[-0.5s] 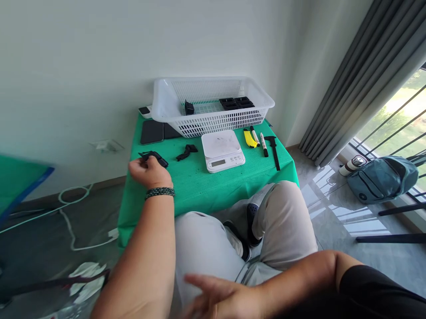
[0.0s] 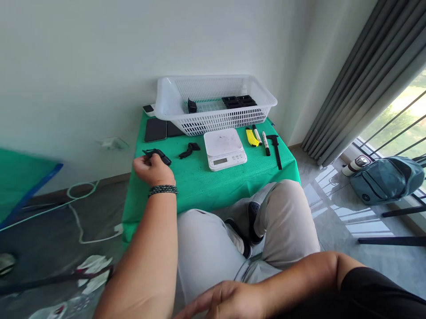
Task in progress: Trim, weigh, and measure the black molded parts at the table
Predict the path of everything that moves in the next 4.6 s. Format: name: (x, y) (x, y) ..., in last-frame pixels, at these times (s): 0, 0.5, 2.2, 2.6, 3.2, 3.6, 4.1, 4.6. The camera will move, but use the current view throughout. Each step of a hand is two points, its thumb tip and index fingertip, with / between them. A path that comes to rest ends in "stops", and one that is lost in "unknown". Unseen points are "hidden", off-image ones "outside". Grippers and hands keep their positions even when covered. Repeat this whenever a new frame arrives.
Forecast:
black molded plastic part: (157, 157) (158, 156) hidden (140, 161) (140, 163) (142, 163) (145, 165) (146, 166)
left hand: (155, 158)/(149, 157) (160, 153)/(165, 163) unknown
right hand: outside/(164, 310) outside/(188, 290) outside/(187, 276) outside/(189, 302) outside/(197, 295) outside/(185, 303) (187, 317)/(186, 305) (188, 315)/(185, 311)

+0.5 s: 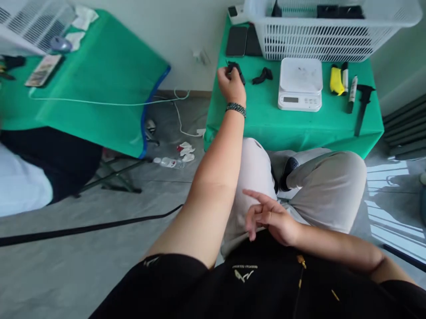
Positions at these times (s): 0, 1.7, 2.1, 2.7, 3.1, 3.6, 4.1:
black molded plastic part: (235, 72) hidden (219, 74) (219, 75) (220, 75) (222, 79) (223, 80)
right hand: (253, 223)/(239, 191) (236, 205)/(242, 182) (241, 211)/(240, 198) (240, 211)/(244, 197) (237, 208)/(237, 197) (238, 206)/(237, 199) (238, 205)/(236, 202)

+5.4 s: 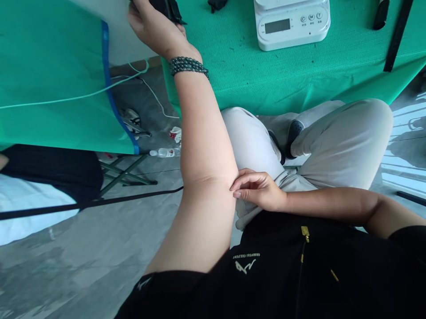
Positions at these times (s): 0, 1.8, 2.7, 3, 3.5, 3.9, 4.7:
black molded plastic part: (166, 9) outside outside outside outside outside outside
right hand: (232, 199)/(232, 192) (291, 140)/(288, 153) outside outside outside outside outside

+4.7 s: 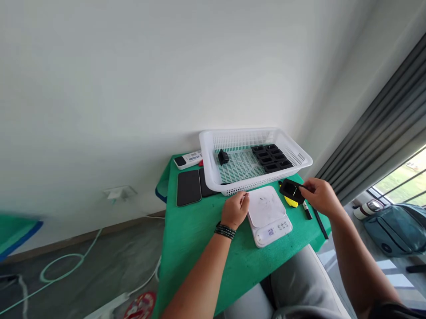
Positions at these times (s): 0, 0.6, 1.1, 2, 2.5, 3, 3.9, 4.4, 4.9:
black molded plastic part: (292, 191) (249, 154) (253, 156) stops
black molded plastic part: (223, 157) (223, 157) (223, 157) (230, 156) (224, 147) (255, 149) (257, 191) (260, 205) (260, 198)
left hand: (247, 193)/(247, 199) (247, 196)/(247, 202) (249, 196)/(247, 204) (249, 196)/(247, 204) (248, 194)/(245, 203) (248, 194)/(247, 201) (252, 199)/(250, 188) (263, 206)/(262, 202) (257, 203)/(256, 199)
right hand: (296, 187)/(300, 191) (244, 152)/(248, 152) (233, 155)/(233, 149) (234, 163)/(234, 159) (231, 153)/(228, 150) (264, 159)/(266, 153) (271, 190)/(266, 186) (270, 194)/(263, 192) (270, 185)/(267, 183)

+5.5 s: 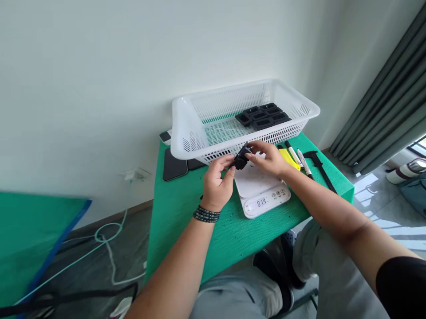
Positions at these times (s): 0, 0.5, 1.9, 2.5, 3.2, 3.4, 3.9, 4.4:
left hand: (234, 166)/(233, 158) (242, 169)/(241, 162) (252, 175)/(247, 163) (246, 169)/(247, 160) (242, 168)/(243, 160) (244, 168)/(245, 161) (252, 173)/(251, 162) (247, 174)/(247, 168)
right hand: (245, 155)/(245, 150) (254, 158)/(250, 147) (250, 167)/(240, 147) (255, 143)/(257, 142) (256, 157)/(248, 152) (257, 160)/(248, 153) (253, 167)/(251, 154) (255, 148)/(250, 145)

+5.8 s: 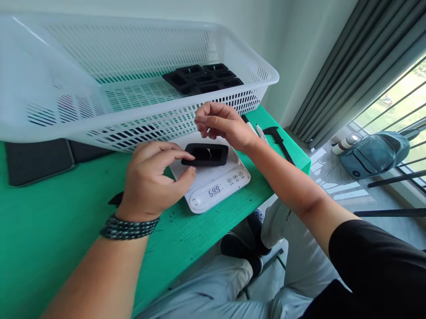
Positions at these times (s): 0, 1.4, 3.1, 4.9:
black molded plastic part: (206, 154) (206, 156) (194, 154) (194, 153)
left hand: (190, 163)/(192, 160) (171, 161)/(179, 155) (194, 155)/(198, 156) (190, 154)/(194, 154)
right hand: (188, 117)/(201, 121) (195, 112)/(209, 119) unknown

